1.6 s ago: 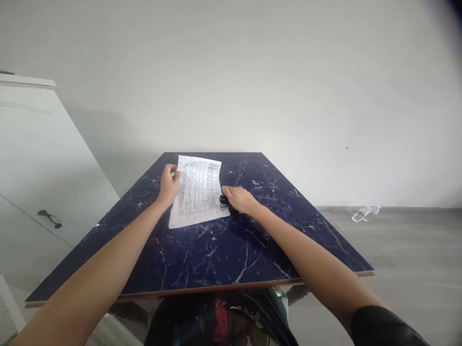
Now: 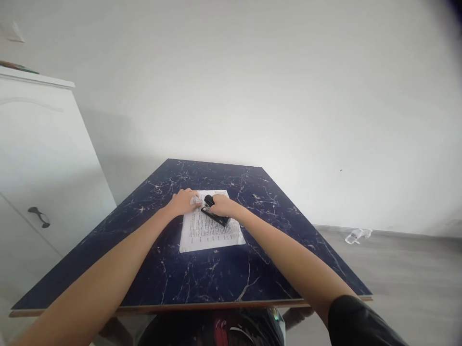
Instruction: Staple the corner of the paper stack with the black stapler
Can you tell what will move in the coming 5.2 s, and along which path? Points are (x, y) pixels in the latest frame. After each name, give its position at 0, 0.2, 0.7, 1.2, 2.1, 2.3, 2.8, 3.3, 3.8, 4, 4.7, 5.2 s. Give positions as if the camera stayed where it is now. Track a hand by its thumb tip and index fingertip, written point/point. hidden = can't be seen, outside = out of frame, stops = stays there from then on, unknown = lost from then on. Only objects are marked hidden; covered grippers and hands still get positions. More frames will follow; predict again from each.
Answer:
stack of printed paper: (210, 222) (222, 228) (255, 231) (241, 229) (177, 226) (196, 227) (217, 223) stops
black stapler with orange button: (215, 210) (227, 219) (261, 225) (249, 222) (184, 215) (203, 219) (223, 216) (220, 210) (221, 210) (220, 209) (220, 202) (225, 207)
left hand: (201, 203)/(199, 198) (199, 196)/(197, 194) (198, 197)/(196, 197) (190, 191)/(191, 192) (164, 178)/(171, 176) (175, 180)/(182, 181) (202, 216)/(206, 209) (201, 219)/(206, 205) (205, 222)/(211, 207) (207, 210)/(210, 201) (202, 196)/(207, 197) (213, 191)/(210, 188)
right hand: (212, 210)/(214, 208) (225, 219)/(225, 214) (256, 194)/(256, 200) (236, 197)/(239, 190) (181, 202)/(175, 199) (199, 204)/(193, 200) (222, 198)/(221, 203) (226, 210)/(220, 206) (232, 207)/(222, 200) (224, 212)/(220, 207) (227, 210)/(215, 207) (224, 207)/(227, 198)

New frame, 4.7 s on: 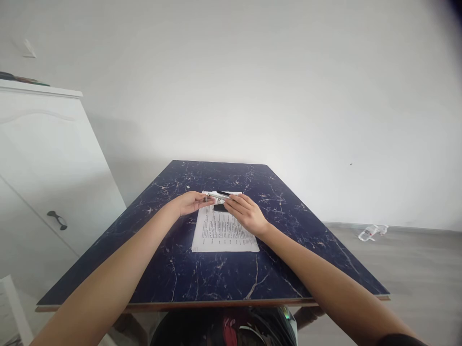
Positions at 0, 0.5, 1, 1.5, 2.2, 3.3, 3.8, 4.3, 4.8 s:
left hand: (208, 196)/(213, 197) (218, 190)/(215, 188) (233, 204)/(224, 199) (187, 191)/(190, 186) (186, 192)/(189, 194) (215, 200)/(219, 197) (216, 205)/(219, 202) stops
right hand: (233, 209)/(221, 206) (230, 206)/(232, 197) (230, 205)/(225, 203) (262, 195)/(261, 195) (261, 195)/(259, 192) (230, 204)/(230, 201) (230, 204)/(229, 205) stops

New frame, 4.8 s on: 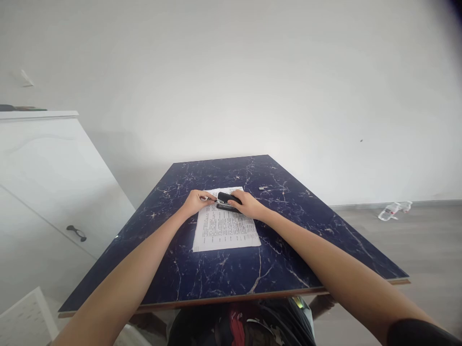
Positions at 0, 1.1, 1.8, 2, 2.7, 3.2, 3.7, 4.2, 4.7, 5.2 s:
stack of printed paper: (224, 219) (224, 219) (224, 219) (224, 219) (224, 219) (228, 222) (223, 214) (207, 196) (201, 205) (201, 202)
black stapler with orange button: (230, 202) (230, 203) (230, 202) (229, 202) (228, 209) (232, 198) (255, 189) (250, 198) (245, 202) (247, 200)
left hand: (215, 202)/(217, 200) (216, 205)/(218, 202) (216, 205)/(218, 203) (212, 205)/(214, 203) (218, 214)/(223, 204) (214, 197)/(210, 191) (203, 194)/(202, 195) (186, 178)/(185, 179) (183, 195)/(180, 189) unknown
right hand: (229, 201)/(231, 202) (230, 202)/(231, 204) (230, 202)/(232, 204) (230, 202)/(232, 204) (227, 211)/(225, 207) (230, 200)/(230, 196) (255, 191)/(256, 188) (248, 200)/(247, 197) (244, 204)/(242, 201) (245, 202)/(243, 199)

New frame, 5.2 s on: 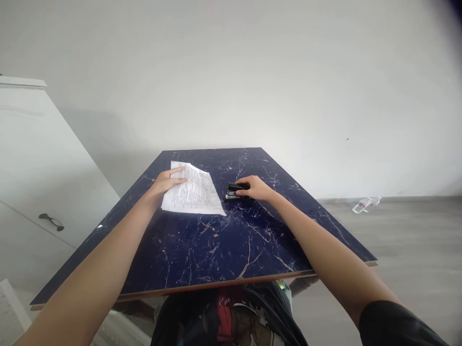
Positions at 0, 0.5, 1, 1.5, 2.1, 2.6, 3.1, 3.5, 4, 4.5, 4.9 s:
stack of printed paper: (191, 192) (192, 188) (193, 192) (192, 187) (190, 187) (194, 190) (195, 190) (198, 189) (196, 190) (197, 196) (199, 201)
black stapler with orange button: (238, 191) (233, 193) (236, 192) (234, 193) (235, 193) (234, 193) (231, 197) (229, 199) (229, 204) (234, 200) (254, 180)
right hand: (237, 192)/(235, 190) (231, 196)/(229, 194) (235, 195)/(233, 192) (234, 196)/(232, 193) (234, 196)/(232, 193) (233, 196)/(231, 193) (224, 186)/(231, 196) (221, 187)/(229, 200) (219, 194)/(225, 198) (233, 208)/(234, 203) (253, 183)/(253, 180)

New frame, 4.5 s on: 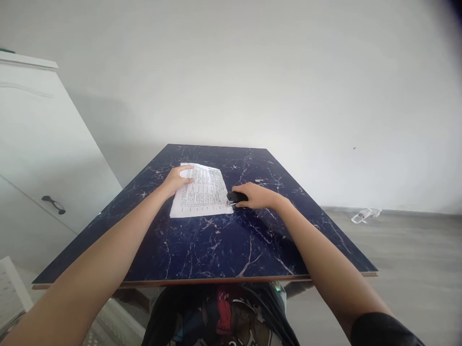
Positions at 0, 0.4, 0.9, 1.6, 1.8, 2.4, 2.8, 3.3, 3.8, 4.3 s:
stack of printed paper: (201, 191) (202, 197) (209, 202) (208, 203) (208, 203) (213, 208) (211, 207) (210, 208) (237, 225) (269, 227)
black stapler with orange button: (238, 199) (259, 181) (238, 184) (248, 187) (248, 187) (225, 197) (220, 202) (205, 206) (233, 223) (266, 227)
left hand: (195, 180)/(194, 168) (194, 190)/(193, 174) (199, 196)/(195, 177) (198, 196)/(199, 181) (199, 196)/(199, 181) (203, 198)/(203, 183) (202, 188)/(200, 178) (195, 188)/(197, 183) (195, 184)/(195, 183) (195, 183)/(195, 183)
right hand: (236, 207)/(237, 202) (258, 183)/(258, 180) (239, 184)/(239, 182) (247, 191)/(248, 185) (249, 191)/(248, 185) (224, 196)/(225, 191) (215, 200)/(214, 195) (197, 194)/(196, 197) (231, 211)/(227, 206) (270, 192)/(260, 191)

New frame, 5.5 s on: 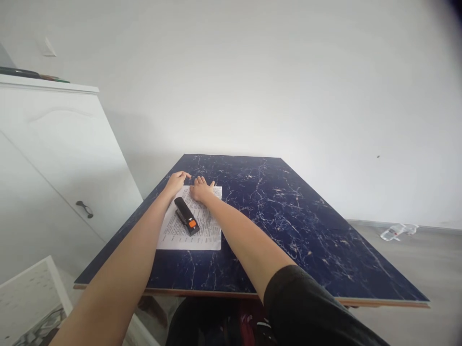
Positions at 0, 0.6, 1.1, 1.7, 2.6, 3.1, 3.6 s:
black stapler with orange button: (186, 215) (187, 215) (208, 196) (207, 196) (203, 184) (201, 206) (201, 206)
left hand: (187, 172)/(191, 177) (176, 173)/(191, 180) (172, 173)/(192, 181) (171, 175)/(188, 180) (177, 180)/(183, 175) (166, 174)/(169, 175) (161, 179)/(172, 178)
right hand: (192, 185)/(195, 179) (188, 232)/(194, 218) (217, 200)/(213, 193) (216, 200)/(214, 194) (214, 188)/(210, 183) (208, 192)/(211, 193) (200, 183)/(196, 184)

